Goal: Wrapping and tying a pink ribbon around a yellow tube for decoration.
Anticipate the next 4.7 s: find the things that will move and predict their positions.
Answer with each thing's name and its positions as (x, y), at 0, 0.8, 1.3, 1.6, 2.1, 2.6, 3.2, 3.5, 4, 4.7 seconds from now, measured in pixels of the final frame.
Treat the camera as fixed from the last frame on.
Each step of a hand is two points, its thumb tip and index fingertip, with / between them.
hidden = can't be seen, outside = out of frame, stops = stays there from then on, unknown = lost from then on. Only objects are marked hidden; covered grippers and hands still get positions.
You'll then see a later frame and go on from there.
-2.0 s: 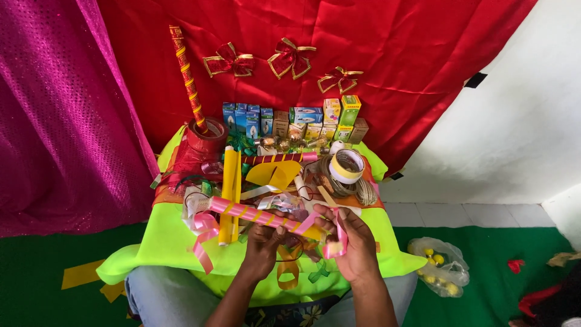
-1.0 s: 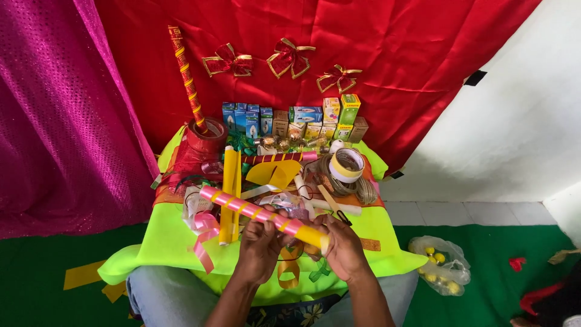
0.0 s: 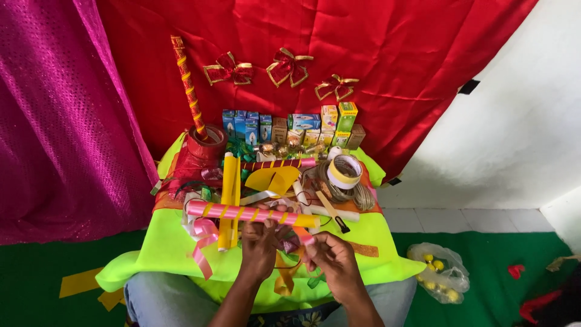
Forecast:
yellow tube with pink spiral wrapping: (253, 214) (232, 199) (216, 182) (233, 194) (256, 212) (256, 211) (259, 211) (244, 186) (236, 189) (222, 188)
pink satin ribbon: (303, 236) (312, 217) (305, 195) (306, 203) (292, 219) (293, 219) (295, 219) (310, 190) (296, 192) (285, 185)
orange satin ribbon: (286, 272) (286, 272) (286, 272) (286, 272) (286, 272) (286, 272) (286, 272) (286, 272) (282, 264) (279, 247)
left hand: (270, 218)/(275, 248) (256, 198)/(256, 194) (232, 182)/(228, 178) (259, 195)/(253, 194) (276, 215)/(280, 215) (275, 215)/(278, 210) (275, 214)/(279, 209) (263, 183)/(269, 180) (252, 190)/(256, 184) (233, 190)/(227, 181)
right hand: (309, 245)/(303, 248) (324, 224)/(321, 222) (325, 221)/(327, 212) (327, 211)/(328, 194) (299, 231)/(303, 213) (297, 231)/(303, 215) (300, 231)/(305, 220) (297, 244)/(299, 240) (288, 264)/(283, 259) (297, 189)/(295, 189)

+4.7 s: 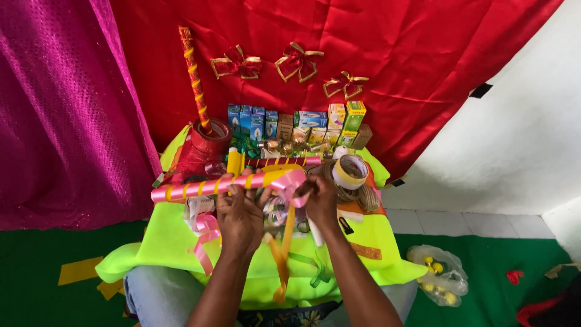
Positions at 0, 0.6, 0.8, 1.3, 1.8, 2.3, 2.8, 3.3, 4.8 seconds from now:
yellow tube with pink spiral wrapping: (227, 185) (233, 194) (238, 196) (232, 199) (248, 206) (258, 216) (262, 221) (262, 224) (261, 218)
pink satin ribbon: (291, 184) (293, 196) (302, 201) (300, 210) (307, 234) (312, 240) (305, 240) (300, 240) (296, 257)
orange satin ribbon: (283, 247) (271, 264) (271, 264) (268, 264) (307, 172) (316, 185) stops
left hand: (238, 187)/(233, 178) (245, 196)/(244, 188) (252, 198)/(250, 189) (245, 205)/(246, 192) (267, 213)/(266, 205) (276, 223)/(282, 225) (285, 228)/(289, 228) (286, 232)/(292, 227) (268, 225)/(272, 219)
right hand: (302, 188)/(300, 188) (304, 241)/(308, 226) (282, 285)/(280, 257) (279, 247)/(278, 251) (330, 206)/(318, 200) (301, 245)/(305, 225) (291, 242)/(297, 225) (291, 242)/(292, 228) (293, 251)/(289, 243)

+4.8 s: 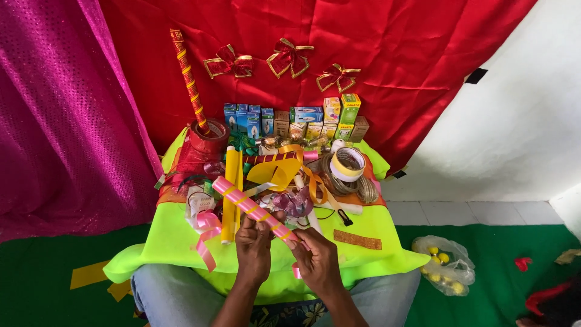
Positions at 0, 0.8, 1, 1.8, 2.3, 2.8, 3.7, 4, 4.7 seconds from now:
yellow tube with pink spiral wrapping: (258, 213) (265, 215) (262, 220) (267, 224) (265, 228) (268, 236) (274, 217) (266, 221) (256, 218)
pink satin ribbon: (293, 250) (301, 254) (299, 258) (305, 260) (306, 266) (309, 278) (305, 256) (303, 255) (285, 233)
left hand: (265, 221)/(269, 215) (260, 219)/(267, 219) (256, 218)/(264, 215) (240, 211)/(254, 202) (237, 214)/(249, 208) (222, 216)/(242, 206) (283, 231)/(285, 223) (293, 239)/(293, 235) (279, 230)/(277, 225)
right hand: (290, 244)/(286, 237) (296, 244)/(291, 243) (294, 247)/(287, 245) (302, 249)/(295, 247) (298, 251)/(291, 251) (303, 253)/(294, 259) (305, 244)/(298, 243) (298, 245)/(294, 241) (289, 258)/(292, 257)

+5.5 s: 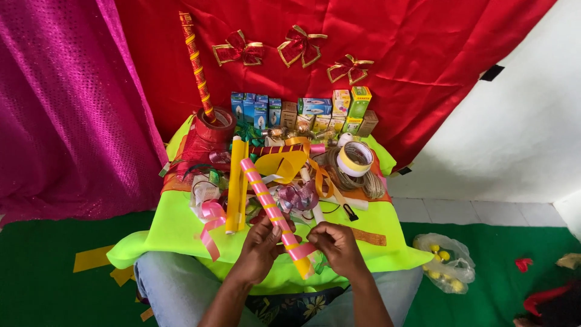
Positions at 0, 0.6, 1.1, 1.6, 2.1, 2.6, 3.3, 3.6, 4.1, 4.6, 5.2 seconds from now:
yellow tube with pink spiral wrapping: (276, 218) (256, 209) (243, 209) (244, 210) (253, 212) (252, 214) (256, 209) (255, 209) (251, 212) (260, 216) (257, 215)
pink satin ribbon: (303, 250) (300, 242) (305, 247) (329, 242) (316, 226) (320, 232) (308, 241) (308, 242) (309, 235) (316, 231) (310, 238)
left hand: (281, 227)/(288, 225) (275, 218)/(275, 212) (264, 216)/(267, 206) (267, 221)/(268, 210) (270, 225)/(275, 221) (268, 228)/(275, 219) (274, 218)/(277, 212) (274, 218)/(277, 212) (272, 221)/(273, 210) (279, 226)/(282, 220) (271, 225)/(272, 218)
right hand: (310, 237)/(310, 243) (297, 240)/(291, 247) (318, 244)/(301, 251) (331, 240)/(321, 230) (332, 234)/(325, 214) (324, 236)/(324, 224) (308, 239)/(307, 246) (308, 239)/(302, 246) (314, 236)/(310, 247) (326, 232)/(316, 229) (320, 238)/(310, 227)

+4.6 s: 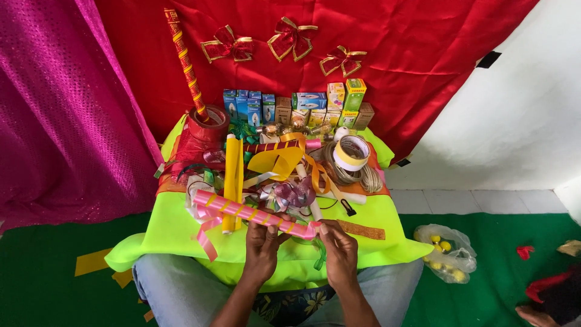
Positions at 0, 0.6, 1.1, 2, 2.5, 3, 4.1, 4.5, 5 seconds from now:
pink satin ribbon: (312, 228) (307, 235) (308, 232) (313, 237) (313, 231) (315, 231) (311, 243) (311, 244) (314, 247)
left hand: (275, 225)/(278, 218) (267, 223)/(267, 217) (266, 223)/(265, 213) (268, 228)/(271, 222) (269, 227)/(272, 210) (310, 244)/(291, 222) (304, 249)/(289, 224) (303, 249)/(289, 224) (306, 252)/(297, 229)
right hand: (322, 228)/(312, 225) (317, 235)/(306, 224) (303, 246)/(313, 220) (320, 242)/(315, 223) (309, 236)/(316, 218) (311, 237)/(329, 214) (322, 237)/(333, 213) (314, 241)/(334, 215) (317, 239)/(329, 218)

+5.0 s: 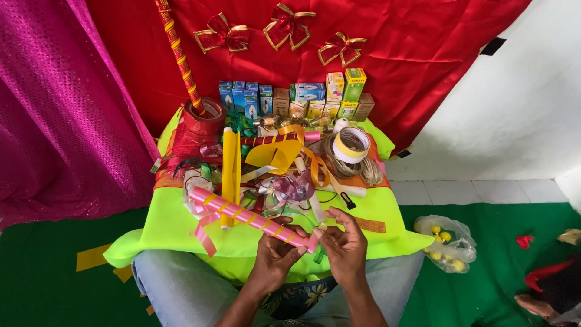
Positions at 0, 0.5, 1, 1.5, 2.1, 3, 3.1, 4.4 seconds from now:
pink satin ribbon: (313, 241) (314, 241) (312, 247) (311, 242) (299, 228) (302, 230) stops
left hand: (305, 246)/(295, 223) (308, 246)/(304, 239) (307, 248)/(305, 237) (307, 244)/(304, 235) (295, 224)/(274, 250) (296, 226)/(297, 239) (298, 226)/(298, 239) (299, 225)/(295, 243)
right hand: (316, 233)/(329, 211) (314, 232)/(327, 211) (311, 235)/(316, 215) (306, 243)/(307, 222) (304, 243)/(307, 238) (304, 243)/(304, 238) (306, 242)/(305, 236) (316, 230)/(313, 222)

